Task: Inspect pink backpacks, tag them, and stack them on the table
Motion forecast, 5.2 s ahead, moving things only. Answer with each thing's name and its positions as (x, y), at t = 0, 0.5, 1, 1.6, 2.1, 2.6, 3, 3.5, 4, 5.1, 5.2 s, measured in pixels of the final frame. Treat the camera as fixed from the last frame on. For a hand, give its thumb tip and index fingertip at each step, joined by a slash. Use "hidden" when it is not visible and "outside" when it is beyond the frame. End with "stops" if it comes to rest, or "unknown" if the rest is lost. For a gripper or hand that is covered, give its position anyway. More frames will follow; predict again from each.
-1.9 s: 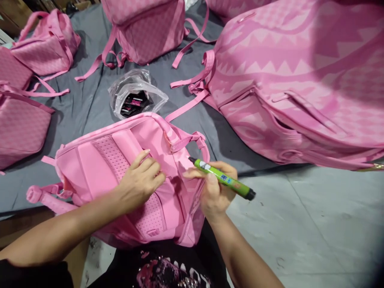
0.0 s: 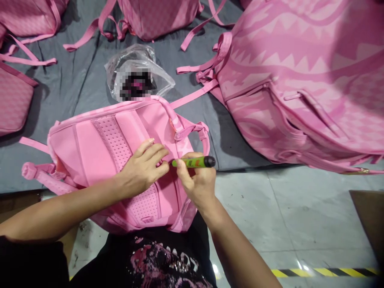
pink patterned backpack: (125, 166) (139, 189) outside (169, 263) (172, 225) (167, 204) (169, 193) (169, 194) (164, 194) (158, 190) (158, 190)
green pen with black ends: (193, 162) (192, 162) hidden (176, 238) (181, 210) (178, 196) (177, 147) (176, 152) (171, 177) (169, 177) (167, 176)
left hand: (161, 164)/(164, 165) (164, 162)/(160, 162) (151, 285)/(126, 253) (142, 186)/(147, 159) (155, 177)/(163, 127) (156, 164)/(166, 127) (155, 159)/(158, 122) (156, 159)/(162, 122) (156, 158)/(160, 122) (155, 154)/(156, 124) (155, 155)/(156, 125)

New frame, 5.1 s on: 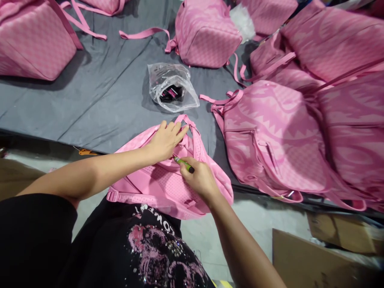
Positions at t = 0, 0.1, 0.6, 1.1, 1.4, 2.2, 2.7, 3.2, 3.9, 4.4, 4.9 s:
pink patterned backpack: (170, 172) (170, 172) (170, 173) (172, 176) (177, 179) (185, 181) (185, 178) (184, 174) (183, 175) (183, 176) (182, 182)
green pen with black ends: (184, 164) (183, 163) (184, 163) (184, 163) (180, 163) (178, 165) (173, 161) (172, 160) (173, 159) (172, 159) (191, 154)
left hand: (176, 146)/(188, 126) (176, 147)/(187, 126) (177, 146)/(187, 127) (168, 151)/(187, 129) (162, 153)/(187, 127) (152, 144)/(183, 124) (152, 142)/(180, 125) stops
right hand: (181, 164)/(177, 161) (181, 164)/(176, 161) (182, 164)/(177, 161) (181, 162)/(176, 159) (179, 161)/(173, 158) (177, 165)/(171, 157) (168, 159)/(162, 153) (167, 158)/(162, 153) (169, 158)/(163, 154) (170, 157)/(163, 154) (192, 150)/(182, 148)

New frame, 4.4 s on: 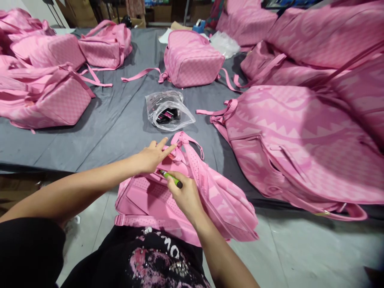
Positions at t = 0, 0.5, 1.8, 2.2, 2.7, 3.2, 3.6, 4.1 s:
pink patterned backpack: (183, 196) (182, 203) (164, 187) (163, 210) (167, 224) (173, 209) (170, 206) (161, 207)
green pen with black ends: (171, 178) (185, 172) hidden hidden hidden hidden (202, 180) (199, 181)
small black tag: hidden hidden hidden (167, 140) (175, 164) (164, 176) hidden hidden
left hand: (152, 163)/(175, 145) (153, 163)/(176, 146) (153, 168)/(174, 143) (165, 141)/(168, 136) (167, 164)/(172, 157) (151, 182)/(141, 158) (151, 181)/(141, 157) (148, 180)/(141, 157)
right hand: (168, 177)/(162, 174) (184, 168)/(177, 167) unknown

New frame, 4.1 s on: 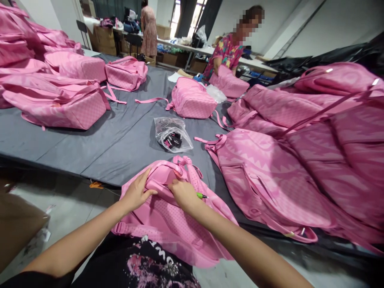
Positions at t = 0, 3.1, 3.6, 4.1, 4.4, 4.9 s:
pink patterned backpack: (173, 212) outside stops
pink patterned backpack: (273, 180) (264, 180) (203, 200) (167, 193) (160, 201) (160, 198)
green pen with black ends: (200, 195) (338, 269) hidden hidden hidden (208, 240)
left hand: (156, 190)/(152, 168) (241, 197)/(243, 185) unknown
right hand: (173, 189)/(171, 192) (342, 228)/(331, 225) (233, 275)/(225, 265) (218, 246)/(217, 230) (196, 233)/(195, 222) (201, 226)/(199, 213)

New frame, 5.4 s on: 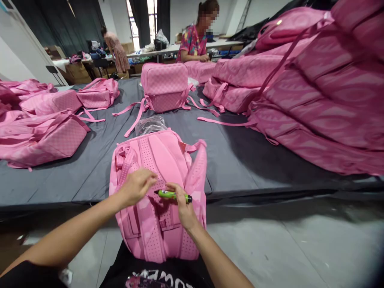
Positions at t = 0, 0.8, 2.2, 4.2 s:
pink patterned backpack: (157, 196) (160, 189) (151, 180) (176, 182)
green pen with black ends: (173, 195) (190, 200) (193, 172) (206, 181)
left hand: (158, 180)/(161, 180) (174, 157)/(165, 150) (175, 172)/(174, 174) (184, 185)/(176, 178)
right hand: (174, 190)/(164, 186) (191, 201)/(186, 191) (183, 170)/(184, 171) (187, 187)/(191, 182)

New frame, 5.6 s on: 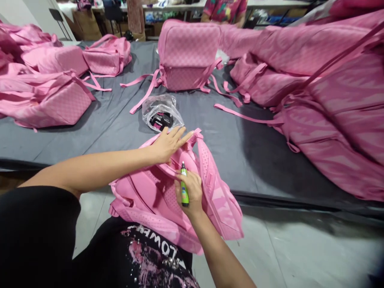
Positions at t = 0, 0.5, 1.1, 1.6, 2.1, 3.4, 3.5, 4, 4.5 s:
pink patterned backpack: (174, 192) (173, 188) (174, 183) (171, 181) (175, 180) (174, 176) (173, 176) (174, 177) (176, 178)
green pen with black ends: (184, 185) (194, 152) (197, 172) (189, 171) (190, 172) (193, 172) (194, 171) (196, 168) (199, 168)
left hand: (171, 162)/(191, 134) (175, 153)/(186, 131) (174, 153)/(184, 132) (174, 149)/(182, 135) (172, 148)/(183, 136) (167, 144)/(185, 133) (168, 144)/(184, 133) (184, 156)/(206, 135) (183, 155)/(200, 131)
right hand: (178, 182)/(175, 177) (180, 159)/(192, 145) (192, 170)/(192, 160) (183, 171)/(182, 166) (184, 170)/(182, 166) (189, 172)/(186, 165) (189, 170)/(186, 165) (192, 167)/(187, 163) (192, 165)/(187, 162)

